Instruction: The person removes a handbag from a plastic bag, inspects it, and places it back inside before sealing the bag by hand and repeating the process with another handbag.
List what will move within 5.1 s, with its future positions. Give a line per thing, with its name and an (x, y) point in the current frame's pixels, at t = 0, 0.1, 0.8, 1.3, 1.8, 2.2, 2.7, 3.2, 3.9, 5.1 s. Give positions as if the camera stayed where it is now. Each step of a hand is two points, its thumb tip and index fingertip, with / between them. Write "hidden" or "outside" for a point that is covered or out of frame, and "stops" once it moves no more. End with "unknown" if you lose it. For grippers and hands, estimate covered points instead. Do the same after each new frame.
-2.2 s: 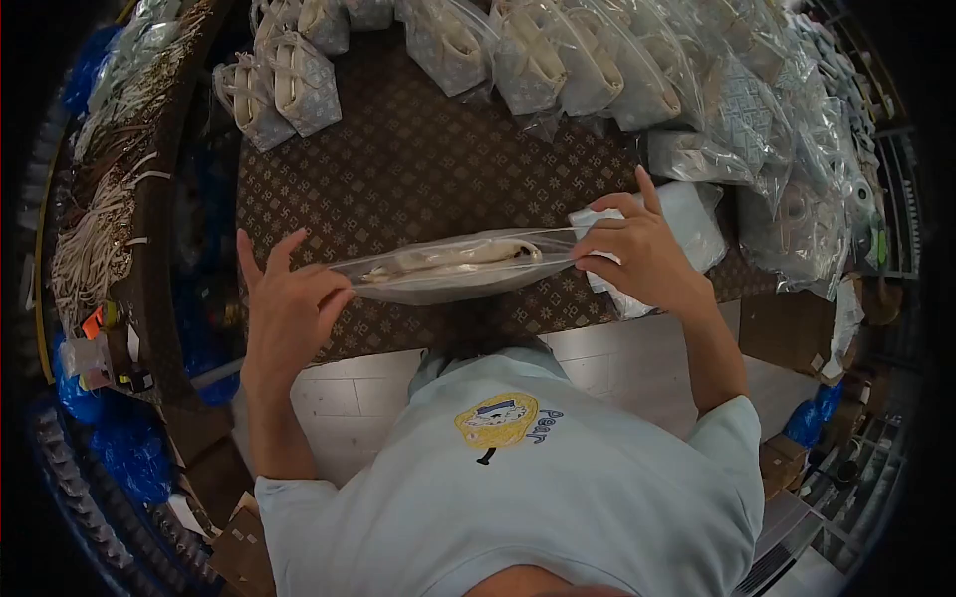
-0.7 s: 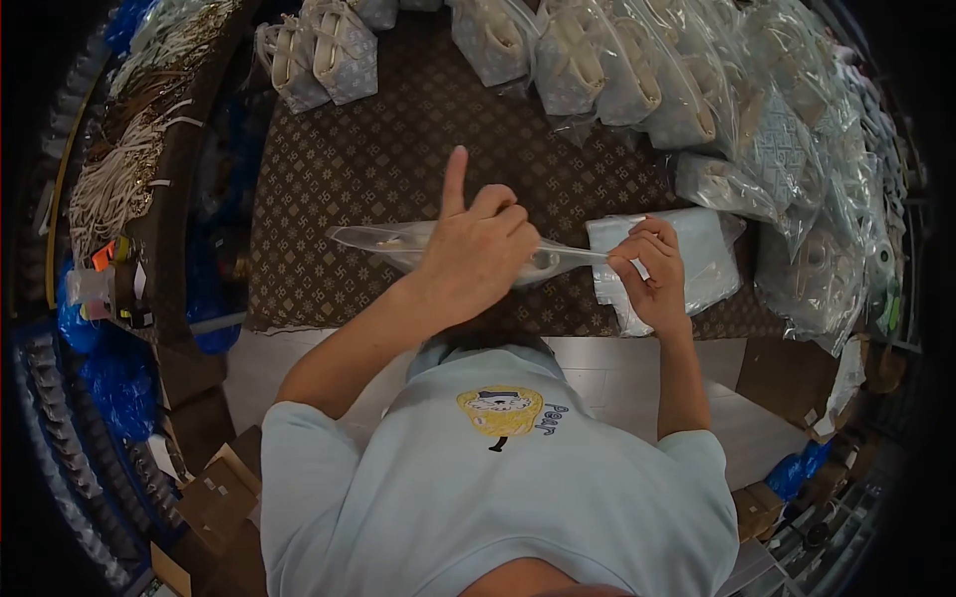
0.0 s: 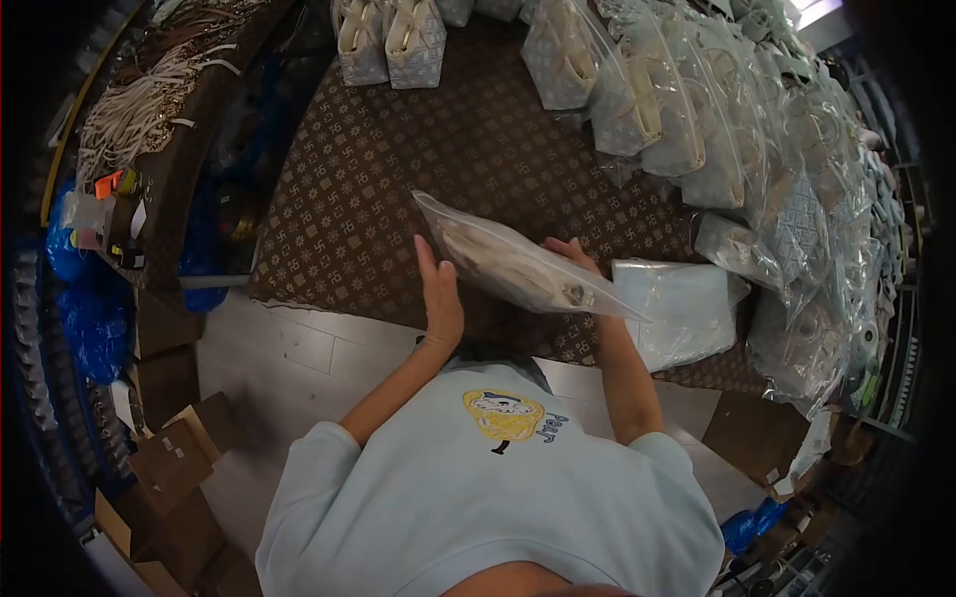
white patterned handbag: (515, 269) (504, 265) (471, 257) (481, 265) (499, 271) (732, 140) (756, 111) (761, 133) stops
clear plastic zip bag: (520, 263) (508, 259) (475, 244) (481, 259) (495, 265) (737, 144) (764, 110) (767, 134) stops
white patterned handbag: (415, 45) (415, 45) (415, 45) (415, 45) (415, 45) (415, 45) (415, 45) (419, 40) (454, 265) (468, 264)
clear plastic zip bag: hidden hidden hidden hidden hidden hidden hidden hidden (673, 310) (513, 247)
left hand: (445, 262)/(419, 239) (452, 250)/(427, 224) (459, 197)/(461, 134) (396, 193)/(393, 192) (377, 197)/(381, 195) (349, 252)/(353, 252) (366, 234)/(362, 221) (416, 71)/(411, 61) (406, 244)/(399, 217) (484, 264)/(482, 188)
right hand: (573, 237)/(544, 241) (556, 225)/(522, 232) (490, 259)/(496, 245) (520, 280)/(527, 278) (522, 300)/(532, 265) (775, 179)/(763, 169) (781, 144)/(786, 158) (598, 241)/(611, 220) (505, 284)/(517, 268) (448, 276)/(457, 275)

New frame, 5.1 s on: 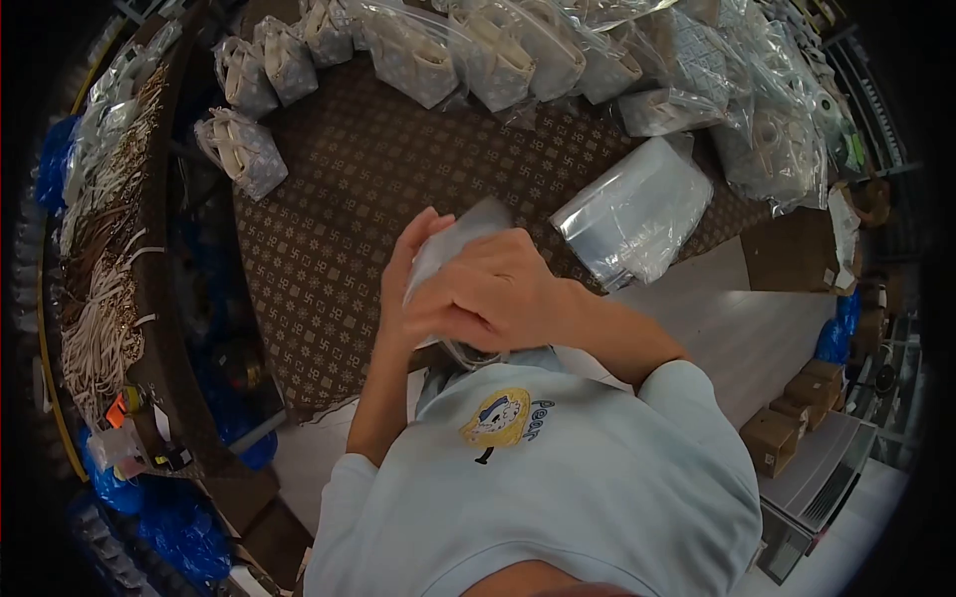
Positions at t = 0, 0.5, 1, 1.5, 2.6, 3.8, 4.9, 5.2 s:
clear plastic zip bag: (471, 239) (429, 236) (459, 229) (444, 221) (431, 236) (446, 225) (431, 210) (393, 146)
left hand: (458, 268)/(415, 210) (383, 176)/(358, 124) (455, 235)/(435, 213) (481, 286)/(473, 269) (456, 284)/(458, 279) (471, 278)/(470, 277) (350, 270)/(354, 273) (337, 235)/(334, 224)
right hand: (429, 298)/(435, 292) (552, 191)/(549, 196) (509, 271)/(504, 278) (481, 261)/(489, 270) (470, 274)/(466, 274) (480, 266)/(479, 273) (531, 178)/(538, 173) (510, 166)/(497, 165)

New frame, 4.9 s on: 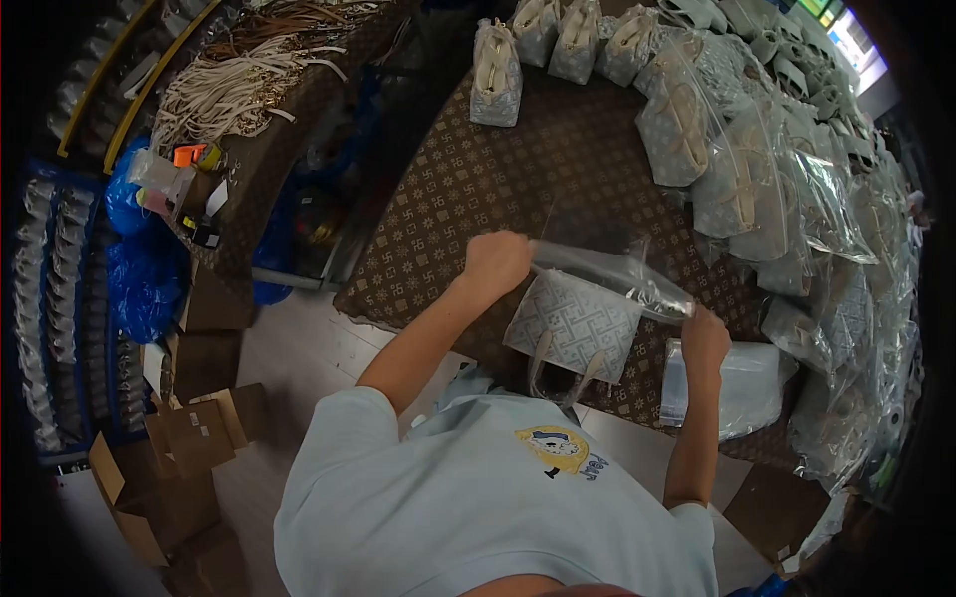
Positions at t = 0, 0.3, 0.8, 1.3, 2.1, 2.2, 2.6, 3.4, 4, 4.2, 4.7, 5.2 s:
white patterned handbag: (574, 324) (574, 324) (574, 324) (574, 353) (597, 347) (597, 340) (601, 324) (607, 318) (608, 320) (607, 323) (603, 314) (608, 327)
clear plastic zip bag: (605, 261) (624, 191) (608, 234) (606, 287) (608, 335) (613, 332) (607, 331) (619, 314) (616, 318) (615, 319) (612, 313) (613, 320)
left hand: (518, 249)/(516, 252) (531, 215)/(533, 204) (529, 257)/(538, 256) (525, 300)/(528, 288) (499, 289)/(515, 268) (495, 284)/(511, 258) (510, 262)/(528, 242) (516, 262)/(517, 261) (499, 275)/(504, 268) (493, 270)/(494, 257) (680, 353)/(680, 349) (628, 311)/(628, 310)
right hand: (691, 307)/(697, 307) (686, 285)/(677, 275) (653, 303)/(635, 299) (645, 349)/(645, 342) (699, 351)/(682, 370) (707, 350)/(690, 371) (706, 356)/(702, 378) (698, 353)/(700, 352) (689, 352)/(697, 347) (687, 352)/(693, 351) (688, 360)/(693, 358) (696, 365)/(700, 368)

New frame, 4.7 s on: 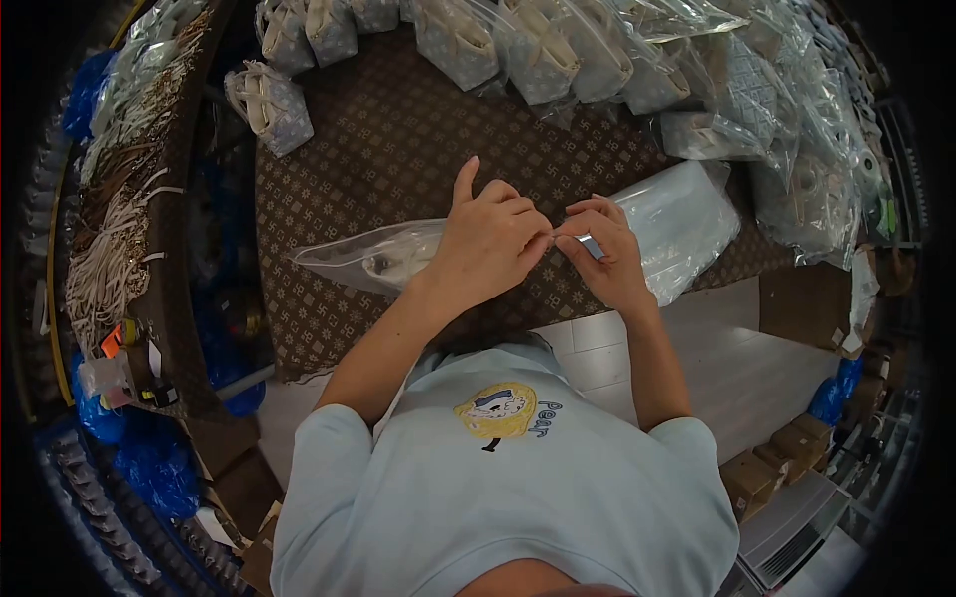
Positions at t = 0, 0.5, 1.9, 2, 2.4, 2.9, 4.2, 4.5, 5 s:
white patterned handbag: (433, 257) (445, 266) (434, 299) (431, 291) (446, 267) (577, 196) (625, 127) stops
clear plastic zip bag: (426, 255) (432, 261) (424, 291) (422, 282) (444, 254) (598, 189) (649, 128) stops
white patterned handbag: (272, 109) (272, 109) (272, 109) (272, 109) (272, 109) (272, 109) (422, 253) (438, 280) (441, 287)
left hand: (543, 240)/(539, 236) (451, 238)/(449, 238) (394, 259)/(394, 248) (388, 250)/(386, 243) (248, 200)/(249, 200) (377, 275)/(372, 260) (369, 327)/(377, 323) (386, 306)/(382, 285) (404, 314)/(376, 282)
right hand: (561, 241)/(563, 236) (572, 240)/(579, 241) (415, 255)/(420, 249) (419, 251)/(427, 248) (460, 246)/(466, 235) (641, 181)/(623, 185) (492, 197)/(483, 210) (479, 277)/(486, 251) (616, 295)/(625, 290)

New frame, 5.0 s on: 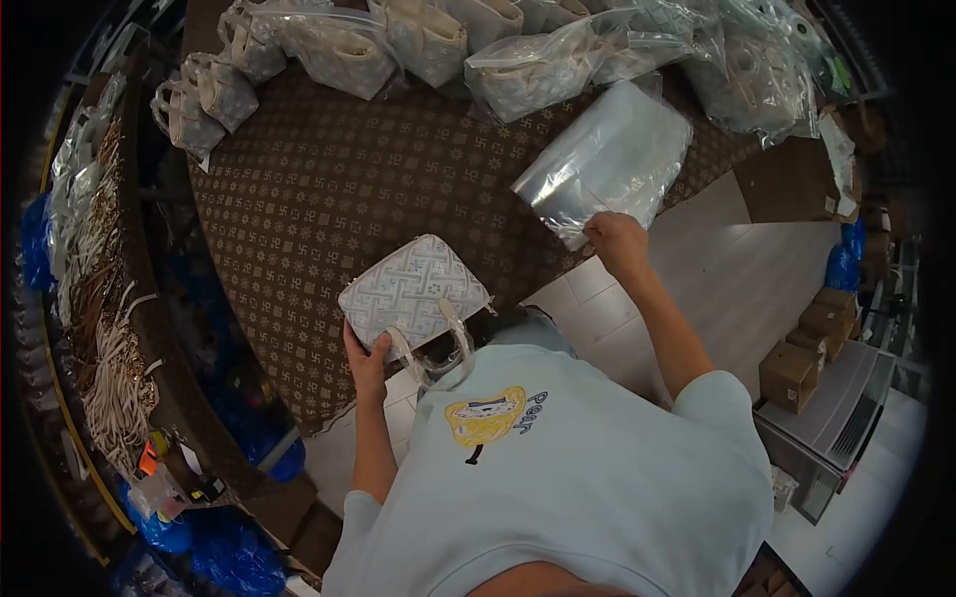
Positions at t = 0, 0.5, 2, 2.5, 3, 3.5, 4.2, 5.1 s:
white patterned handbag: (414, 296) (373, 311) stops
clear plastic zip bag: (605, 164) (437, 274) (364, 264) (372, 275) (382, 278) (386, 274) (365, 274) (355, 200)
left hand: (387, 335)/(353, 314) (432, 301)/(420, 251) (426, 317)/(415, 296) (421, 328)/(415, 303) (416, 326)/(417, 319) (407, 305)/(406, 302) (333, 337)/(334, 333) (324, 272)/(336, 260)
right hand: (587, 242)/(595, 233) (398, 370)/(406, 354) (416, 291)/(425, 297) (425, 306)/(431, 312) (428, 317)/(433, 324) (430, 290)/(430, 296) (476, 229)/(476, 222) (459, 214)/(450, 215)

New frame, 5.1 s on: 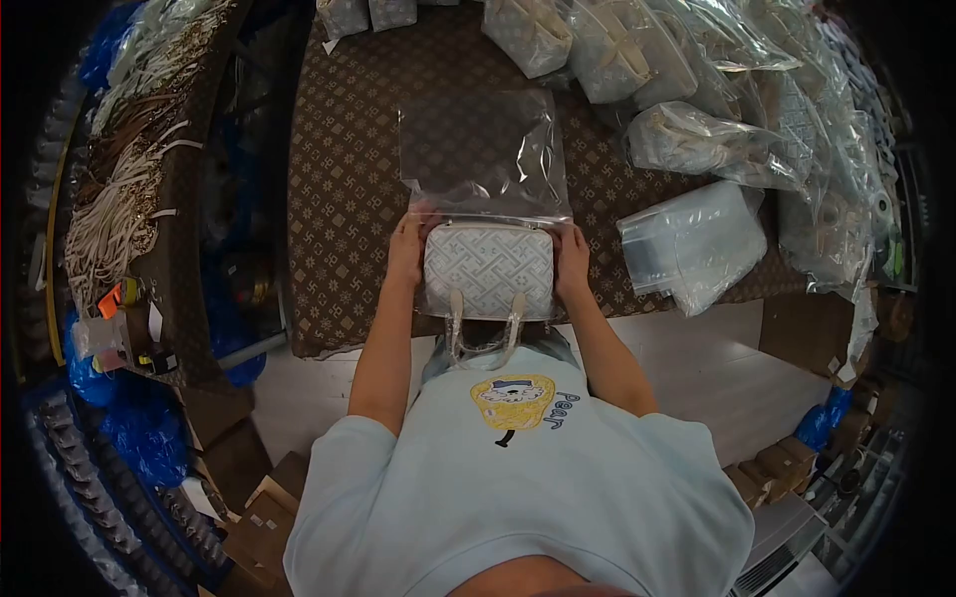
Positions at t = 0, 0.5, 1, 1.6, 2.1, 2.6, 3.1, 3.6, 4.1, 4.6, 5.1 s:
white patterned handbag: (488, 270) (490, 296) (498, 292) (497, 263) (498, 255) (504, 253) (512, 238) (527, 239) (536, 233) (532, 230) (524, 232)
clear plastic zip bag: (482, 158) (484, 210) (489, 233) (498, 243) (502, 236) (498, 237) (498, 231) (497, 233) (488, 229) stops
left hand: (413, 207)/(426, 202) (421, 277)/(427, 270) (427, 312)/(432, 311) (345, 262)/(359, 301) (368, 250)/(373, 288) (374, 254)/(372, 250) (371, 272)/(373, 269) (396, 230)/(385, 203) (602, 240)/(615, 210) (587, 234)/(598, 208) (612, 225)/(609, 225)
right hand: (565, 221)/(553, 218) (565, 277)/(554, 277) (575, 295)/(568, 293) (637, 205)/(632, 241) (644, 217)/(655, 225) (619, 226)/(626, 222) (620, 219)/(623, 207) (615, 225)/(621, 221) (621, 227)/(625, 220) (621, 221)/(628, 217) (622, 226)/(632, 224)

